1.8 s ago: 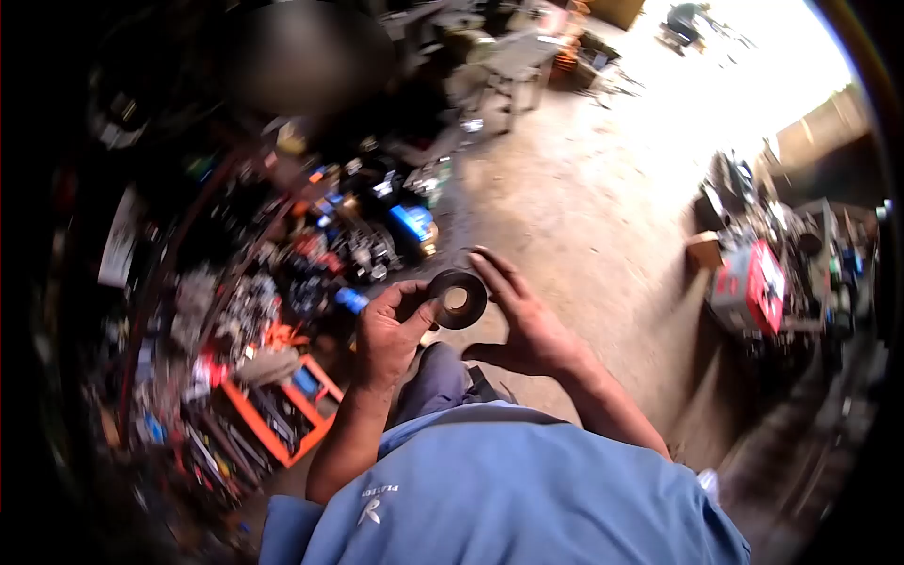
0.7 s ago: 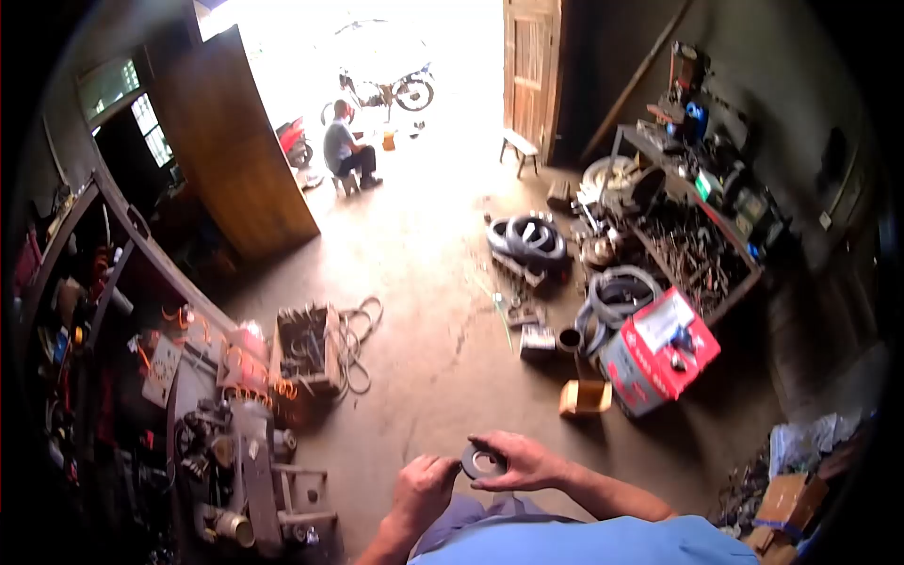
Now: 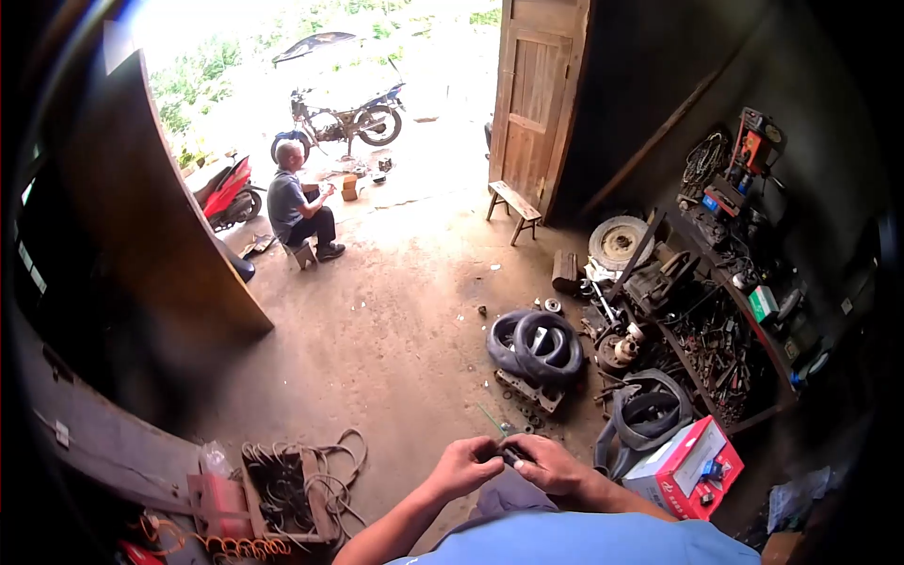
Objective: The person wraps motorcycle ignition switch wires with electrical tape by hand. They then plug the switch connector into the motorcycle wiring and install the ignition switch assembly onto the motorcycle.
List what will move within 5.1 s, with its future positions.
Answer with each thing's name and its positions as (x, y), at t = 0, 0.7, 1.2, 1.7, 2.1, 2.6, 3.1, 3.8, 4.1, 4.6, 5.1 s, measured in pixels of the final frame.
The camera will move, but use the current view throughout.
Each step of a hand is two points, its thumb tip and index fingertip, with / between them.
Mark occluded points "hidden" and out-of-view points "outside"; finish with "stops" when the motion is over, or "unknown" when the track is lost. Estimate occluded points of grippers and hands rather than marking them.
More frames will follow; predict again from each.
roll of black electrical tape: (513, 453) (385, 178) hidden hidden hidden hidden hidden hidden (511, 100) (516, 132) (518, 139)
left hand: (499, 461)/(498, 458) (367, 166)/(368, 162) (345, 63)/(346, 54) unknown
right hand: (515, 469)/(505, 445) (388, 181)/(388, 181) (455, 209)/(458, 214) unknown

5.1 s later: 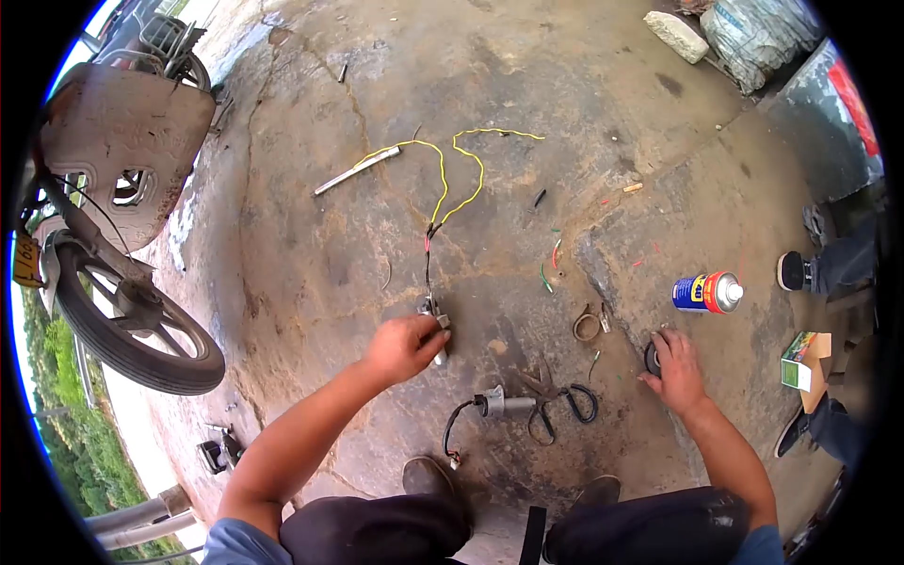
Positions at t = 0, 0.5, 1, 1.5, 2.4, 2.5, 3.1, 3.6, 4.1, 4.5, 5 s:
roll of black electrical tape: (654, 357) (642, 374) (662, 362) stops
ignition switch with white connector: (492, 404) (491, 401) (479, 368) (575, 377) (583, 371) (573, 374) (585, 375) (569, 377) (599, 386) (587, 365) (569, 389)
left hand: (446, 337)/(430, 337) (470, 405)/(451, 395) (502, 446)/(507, 438) (554, 492)/(589, 490) (619, 362)/(624, 328) (611, 356)/(617, 335) (638, 359)/(639, 337) (626, 369)/(627, 355) (655, 412)/(646, 387) (651, 380)/(641, 356) (647, 392)/(633, 362)
right hand: (648, 380)/(658, 335) (636, 383)/(640, 349) (547, 393)/(532, 386) (598, 395)/(565, 394) (656, 366)/(623, 364) (663, 355)/(628, 356) (666, 363)/(641, 353) (715, 312)/(695, 312) (676, 333)/(653, 332) (663, 379)/(660, 351) (669, 407)/(675, 387)

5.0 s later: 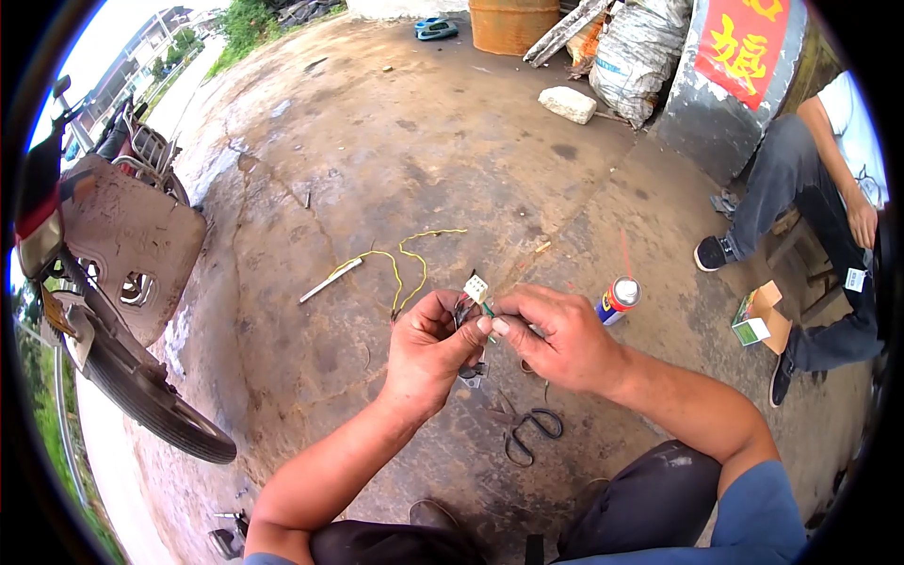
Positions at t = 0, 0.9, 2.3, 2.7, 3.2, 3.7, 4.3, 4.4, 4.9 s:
ignition switch with white connector: (472, 353) (471, 365) (474, 362) (482, 370) (469, 373) (469, 360) (488, 373) (484, 369) (473, 369)
left hand: (486, 319)/(476, 309) (482, 327)/(483, 324) (487, 327)/(489, 327) (493, 330)/(495, 331) (496, 328)/(493, 324) (492, 327)/(490, 318) (509, 336)/(503, 326) (506, 333)/(498, 324) (498, 322)/(490, 320)
right hand: (504, 325)/(503, 314) (506, 336)/(504, 312) (503, 339)/(508, 318) (504, 325)/(501, 346) (527, 325)/(533, 324) (515, 323)/(507, 315) (525, 332)/(518, 321) (519, 321)/(512, 316) (511, 323)/(497, 318)

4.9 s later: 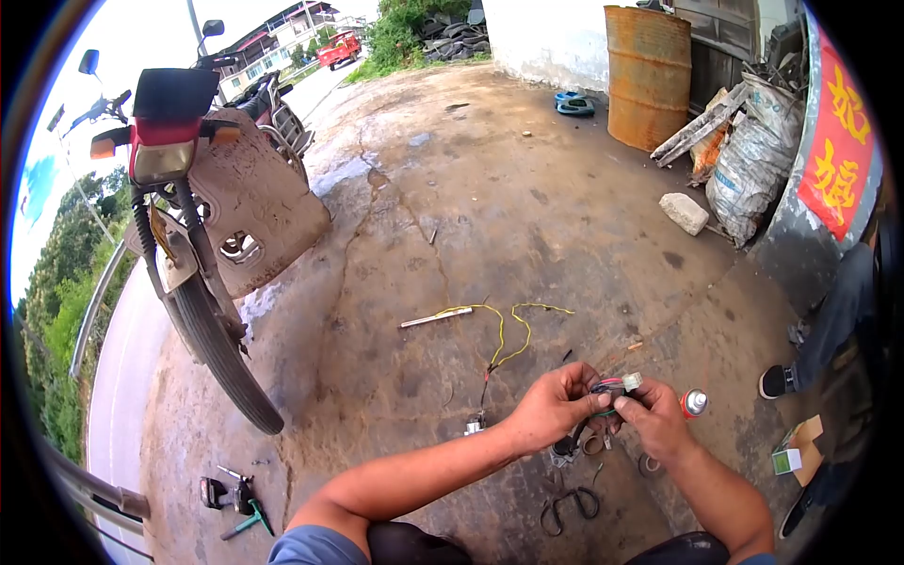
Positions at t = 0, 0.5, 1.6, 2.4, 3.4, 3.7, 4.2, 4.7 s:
roll of black electrical tape: (651, 465) (651, 465) (645, 458) (633, 403) (625, 427) (631, 440) (623, 433) (631, 413)
ignition switch with white connector: (576, 429) (594, 396) (560, 412) (577, 409) (575, 404) (581, 425) (566, 429) (571, 420)
left hand: (610, 397)/(602, 394) (601, 400)/(589, 391) (575, 406)/(578, 402) (588, 402)/(589, 393) (584, 401)/(584, 391) (579, 410)/(591, 399) (579, 413)/(582, 404) (584, 402)/(587, 393)
right hand: (617, 400)/(606, 394) (613, 391)/(606, 392) (638, 479)/(645, 447) (610, 410)/(615, 380) (593, 431)/(604, 405) (593, 425)/(598, 418) (598, 446)/(606, 426) (612, 430)/(618, 390)

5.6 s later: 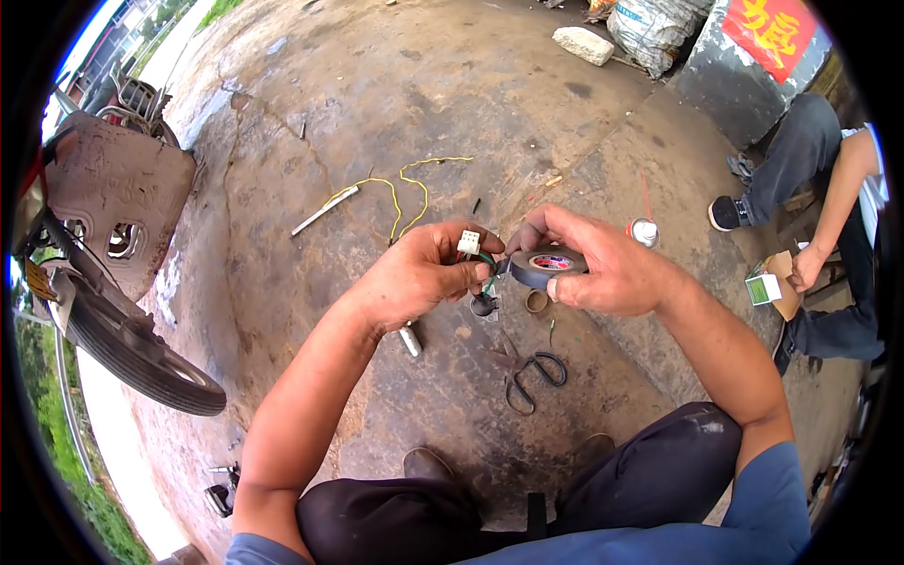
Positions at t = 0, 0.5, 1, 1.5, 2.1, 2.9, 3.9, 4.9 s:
roll of black electrical tape: (548, 267) (548, 266) (543, 275) (541, 278) (534, 283) hidden hidden hidden
ignition switch with white connector: (484, 290) (472, 303) (483, 290) (473, 317) (485, 290) (442, 264) (478, 273) (499, 279)
left hand: (493, 274)/(499, 259) (498, 270)/(499, 272) (504, 279)/(498, 275) (494, 281)/(497, 277) (508, 288)/(501, 280) (447, 231)/(439, 230) (501, 245)/(504, 242) (513, 249)/(513, 247)
right hand: (555, 288)/(528, 247) (556, 283)/(525, 249) (554, 291)/(520, 262) (555, 294)/(523, 267) (518, 302)/(504, 267) (466, 464)/(479, 442) (510, 253)/(495, 248) (523, 261)/(532, 245)

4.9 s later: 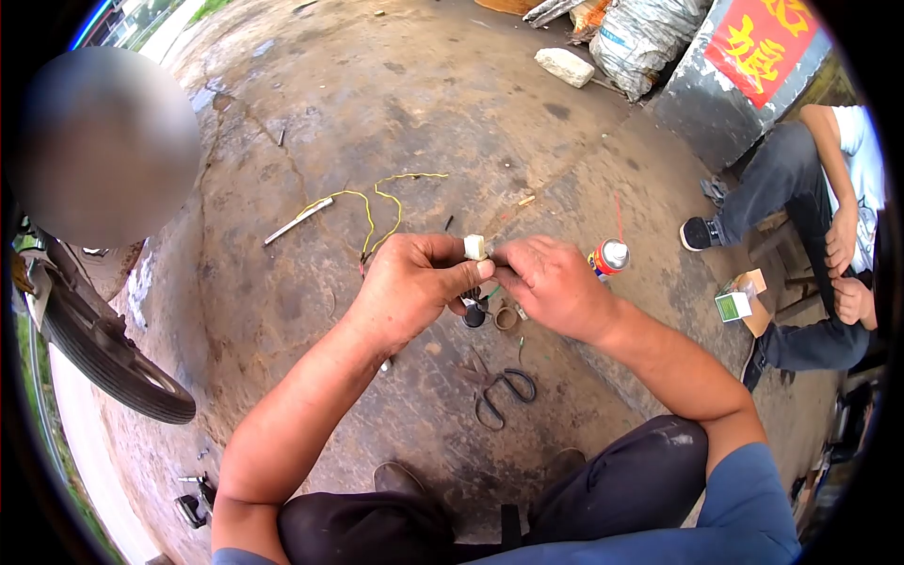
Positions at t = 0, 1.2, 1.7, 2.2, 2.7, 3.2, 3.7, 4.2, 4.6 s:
roll of black electrical tape: hidden (573, 325) (573, 325) (573, 325) (570, 322) (515, 261) (505, 275) (486, 275) (508, 265)
ignition switch with white connector: (473, 297) (497, 261) (499, 254) (501, 251) (441, 299) (458, 241) (475, 265) (461, 267) (490, 285)
left hand: (488, 268)/(488, 266) (505, 285)/(509, 269) (494, 265)/(488, 258) (481, 268)/(481, 248) (459, 255)/(461, 264) (463, 244)/(461, 230) (492, 269)/(491, 250) (456, 265)/(464, 252) (491, 303)/(495, 286)
right hand: (496, 280)/(506, 265) (519, 229)/(507, 223) (519, 236)/(515, 221) (509, 241)/(512, 228) (571, 340)/(579, 316) (511, 288)/(518, 278) (506, 305)/(508, 280) (528, 327)/(473, 294) (522, 265)/(538, 256)

